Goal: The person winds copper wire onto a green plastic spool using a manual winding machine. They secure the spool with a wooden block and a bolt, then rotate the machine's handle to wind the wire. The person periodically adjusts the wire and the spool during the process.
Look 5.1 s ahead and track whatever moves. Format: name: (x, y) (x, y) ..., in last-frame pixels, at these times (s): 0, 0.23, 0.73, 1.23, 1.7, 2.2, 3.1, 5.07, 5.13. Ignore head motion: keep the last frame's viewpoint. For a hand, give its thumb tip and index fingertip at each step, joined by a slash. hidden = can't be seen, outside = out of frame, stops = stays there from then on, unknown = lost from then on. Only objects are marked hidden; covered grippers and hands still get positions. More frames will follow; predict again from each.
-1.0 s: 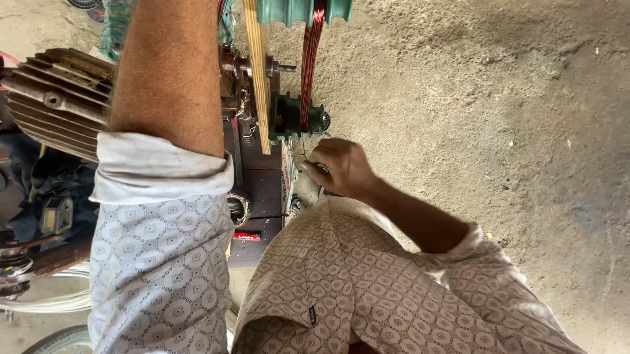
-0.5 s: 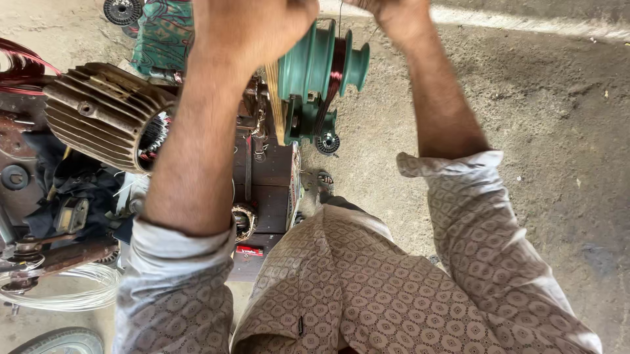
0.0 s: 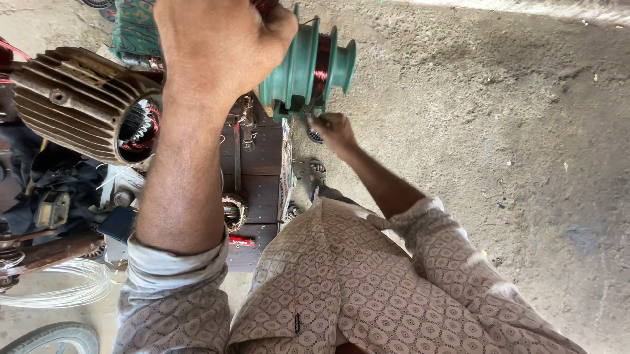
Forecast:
green stepped winding spool: (303, 65) (301, 69) (305, 71) (308, 68) (304, 71) (312, 67) (318, 72) (329, 75) (332, 79)
copper wire: (322, 67) (321, 74) (324, 74) (315, 83) (314, 79) (320, 75) (325, 81) hidden (332, 85)
left hand: (264, 10)/(262, 4) (262, 34)/(262, 5) (257, 40)/(261, 5) (254, 40)/(265, 7) (248, 30)/(248, 9) (258, 34)/outside (263, 42)/(278, 11) (273, 46)/(289, 10) (279, 49)/(294, 12)
right hand: (308, 114)/(311, 128) (304, 154)/(310, 162) (311, 103)/(350, 83) (316, 25)/(323, 36) (304, 153)/(312, 161) (336, 14)/(337, 19) (344, 17)/(352, 23) unknown

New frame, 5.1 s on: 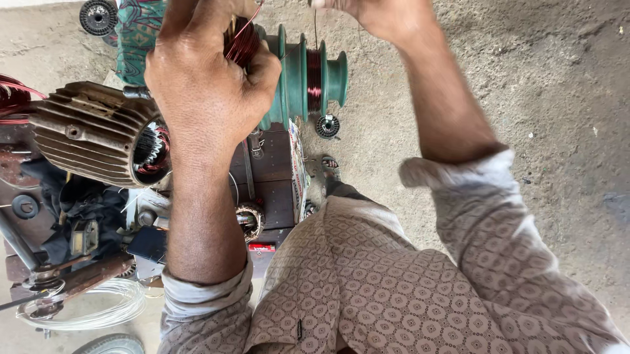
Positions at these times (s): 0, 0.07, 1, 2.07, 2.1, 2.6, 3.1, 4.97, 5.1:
left hand: (240, 57)/(246, 24) (246, 59)/(251, 25) (244, 58)/(253, 23) (243, 58)/(250, 25) (243, 58)/(251, 26) (234, 43)/(234, 22) (241, 52)/(249, 16) (241, 54)/(242, 40) (242, 55)/(243, 39)

